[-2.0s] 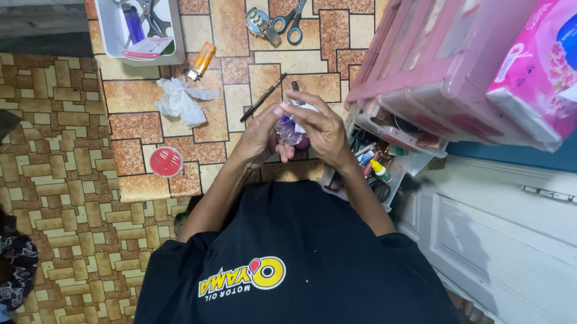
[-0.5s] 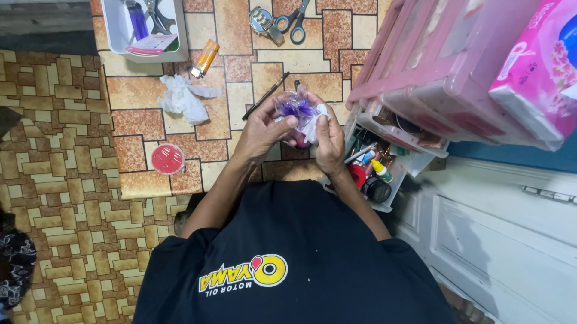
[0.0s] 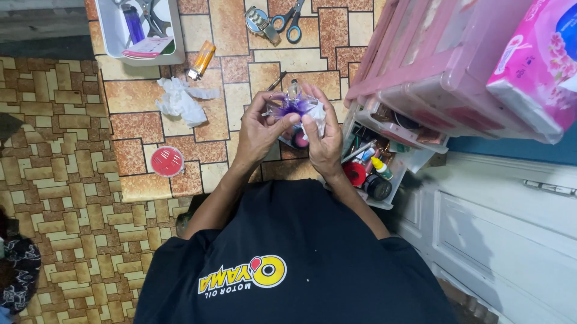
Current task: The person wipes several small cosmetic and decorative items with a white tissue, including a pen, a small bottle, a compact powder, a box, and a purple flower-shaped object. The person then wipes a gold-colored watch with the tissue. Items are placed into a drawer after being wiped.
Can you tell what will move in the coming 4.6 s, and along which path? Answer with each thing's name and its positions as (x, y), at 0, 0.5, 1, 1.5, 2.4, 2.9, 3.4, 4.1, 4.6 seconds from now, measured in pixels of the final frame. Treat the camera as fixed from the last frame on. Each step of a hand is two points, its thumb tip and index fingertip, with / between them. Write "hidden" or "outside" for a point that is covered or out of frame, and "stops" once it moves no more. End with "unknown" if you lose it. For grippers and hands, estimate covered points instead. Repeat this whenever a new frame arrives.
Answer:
purple flower hair clip: (291, 106) (288, 111) (282, 107) (285, 98) (299, 114) (301, 136) (296, 131) (304, 124) (301, 132)
white tissue: (316, 117) (308, 115) (306, 123) (302, 123) (321, 108) (318, 120) (318, 126) (346, 116) (332, 123)
left hand: (297, 116)/(285, 96) (299, 117)/(286, 101) (284, 113)/(279, 99) (280, 101)/(280, 103) (305, 125)/(299, 118) (311, 144)/(302, 129) (304, 139)/(296, 116) (314, 138)/(305, 112) (310, 147)/(304, 117)
right hand: (302, 117)/(314, 87) (310, 113)/(311, 83) (311, 115)/(307, 89) (310, 113)/(311, 83) (328, 105)/(325, 79) (316, 116)/(306, 96) (302, 126)/(299, 105) (354, 108)/(341, 97) (324, 118)/(315, 98)

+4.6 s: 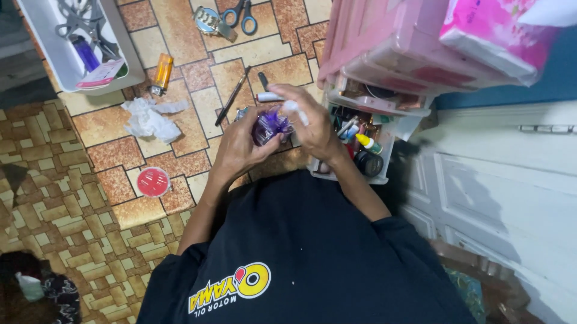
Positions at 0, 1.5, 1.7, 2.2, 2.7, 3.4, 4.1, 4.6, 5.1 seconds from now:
purple flower hair clip: (271, 125) (334, 140) (339, 135) (308, 153) (268, 158) (327, 163) (359, 134) (364, 143) (363, 129)
white tissue: (296, 111) (352, 126) (359, 122) (326, 130) (284, 144) (348, 155) (401, 134) (415, 141) (412, 146)
left hand: (284, 139)/(271, 110) (326, 150)/(317, 126) (335, 153)/(322, 120) (303, 162)/(296, 134) (268, 168)/(264, 142) (327, 171)/(324, 145) (347, 142)/(344, 116) (353, 143)/(350, 122) (354, 130)/(348, 113)
right hand: (284, 107)/(272, 88) (341, 120)/(330, 112) (349, 114)/(337, 105) (317, 124)/(300, 114) (275, 140)/(265, 125) (336, 142)/(321, 140) (397, 123)/(395, 113) (416, 130)/(408, 122) (410, 136)/(403, 129)

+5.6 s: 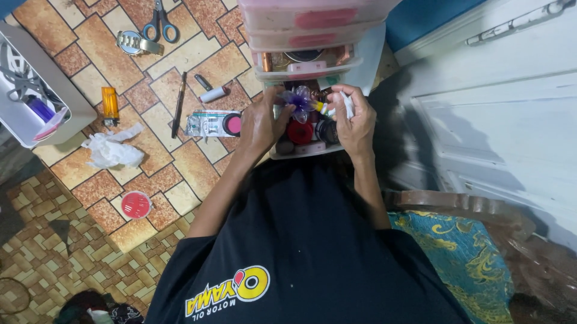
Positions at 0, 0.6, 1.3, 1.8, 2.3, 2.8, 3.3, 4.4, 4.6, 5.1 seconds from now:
purple flower hair clip: (299, 103) (299, 117) (283, 115) (282, 122) (308, 125) (302, 113) (297, 95) stops
white tissue: (345, 105) (313, 113) (301, 112) (298, 120) (350, 99) (349, 96) (344, 96) (354, 83) (354, 80) (355, 66)
plastic drawer with copper-colored cosmetics: (305, 60) (305, 60) (305, 60) (305, 60) (305, 60) (305, 60) (305, 60) (302, 60) (300, 59) (302, 48)
left hand: (293, 109)/(284, 92) (295, 123)/(286, 105) (280, 122)/(267, 106) (285, 128)/(271, 111) (298, 129)/(293, 111) (291, 122)/(289, 102) (267, 119)/(260, 105) (274, 94)/(251, 77) (262, 78)/(248, 69) (263, 59)/(247, 55)
right hand: (337, 95)/(333, 89) (307, 108)/(298, 89) (300, 108)/(295, 85) (282, 119)/(281, 94) (347, 88)/(343, 75) (343, 86)/(341, 73) (337, 84)/(333, 73) (348, 75)/(354, 70) (345, 71)/(353, 68) (350, 57)/(356, 62)

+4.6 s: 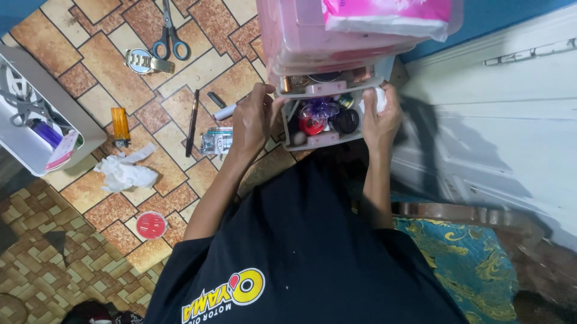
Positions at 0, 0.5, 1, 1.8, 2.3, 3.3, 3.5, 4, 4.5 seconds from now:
purple flower hair clip: (319, 111) (319, 111) (319, 111) (319, 111) (319, 111) (319, 95) (320, 93) (305, 132) (324, 130)
white tissue: (376, 100) (374, 84) (379, 92) (360, 110) (338, 113) (362, 100) (357, 99) (362, 109) (368, 153)
plastic drawer with glue bottle and red tape: (323, 120) (323, 120) (323, 120) (319, 110) (313, 114) (352, 143) stops
plastic drawer with white jars: hidden hidden hidden hidden hidden (337, 72) (335, 66) (346, 72) (353, 93)
left hand: (286, 101)/(271, 92) (287, 83)/(270, 79) (289, 112)/(272, 99) (293, 140)/(287, 105) (298, 144)/(294, 113) (314, 110)/(326, 82) (314, 114)/(319, 105) (294, 142)/(298, 135) (312, 150)/(313, 136)
right hand: (367, 92)/(374, 87) (371, 76)/(375, 80) (371, 83)/(377, 76) (345, 104)/(354, 90) (323, 118)/(329, 92) (362, 86)/(356, 74) (356, 87)/(352, 70) (356, 99)/(352, 91) (360, 135)/(360, 137)

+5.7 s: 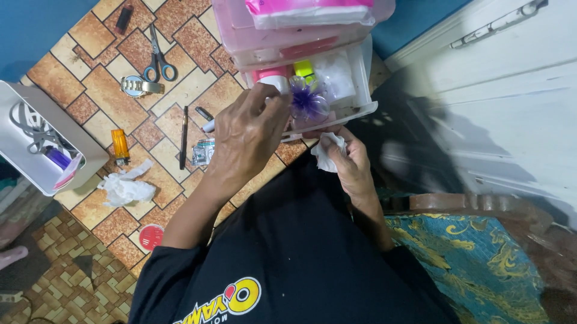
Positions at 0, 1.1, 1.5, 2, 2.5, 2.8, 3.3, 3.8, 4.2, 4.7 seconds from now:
purple flower hair clip: (306, 101) (307, 96) (312, 93) (310, 87) (310, 82) (311, 81) (301, 88) (287, 90) (285, 95) (277, 93)
white tissue: (327, 151) (326, 149) (328, 149) (327, 144) (324, 138) (324, 140) (325, 140) (325, 138) (323, 137) (325, 133)
left hand: (283, 103)/(284, 106) (279, 100)/(280, 110) (288, 102)/(287, 114) (291, 109)/(289, 104) (288, 101)/(282, 85) (292, 100)/(288, 95) (287, 109)/(279, 110) (282, 106)/(277, 99) (290, 118)/(285, 98) (265, 116)/(266, 103)
right hand: (322, 137)/(316, 131) (323, 134)/(317, 135) (321, 132)/(315, 135) (324, 129)/(315, 135) (317, 118)/(311, 122) (315, 125)/(313, 122) (319, 127)/(313, 118) (320, 118)/(312, 126) (317, 115)/(309, 137) (319, 114)/(321, 136)

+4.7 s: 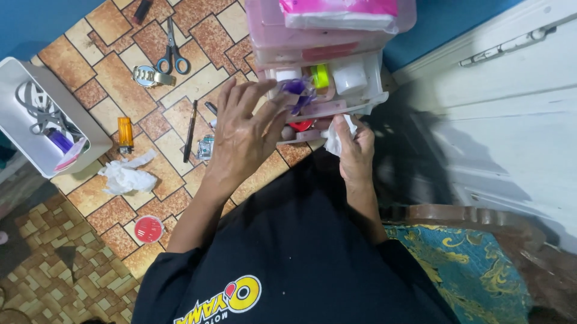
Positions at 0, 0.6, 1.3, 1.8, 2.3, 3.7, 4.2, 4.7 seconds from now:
white tissue: (339, 135) (333, 129) (249, 146) (170, 101) (147, 85) (214, 168) (187, 142) (177, 125)
gold wristwatch: (153, 76) (153, 76) (153, 76) (153, 76) (146, 76) (193, 170) (167, 170) (165, 161)
left hand: (285, 112)/(288, 100) (231, 126)/(225, 110) (195, 150)/(188, 139) (156, 171)/(153, 163) (138, 184)/(133, 177) (181, 183)/(187, 180) (149, 182)/(155, 174) (142, 177)/(145, 164)
right hand: (335, 116)/(335, 138) (329, 112)/(320, 114) (236, 136)/(232, 127) (163, 105)/(152, 94) (142, 91)/(140, 75) (190, 165)/(183, 160) (177, 127)/(169, 115) (185, 131)/(176, 98)

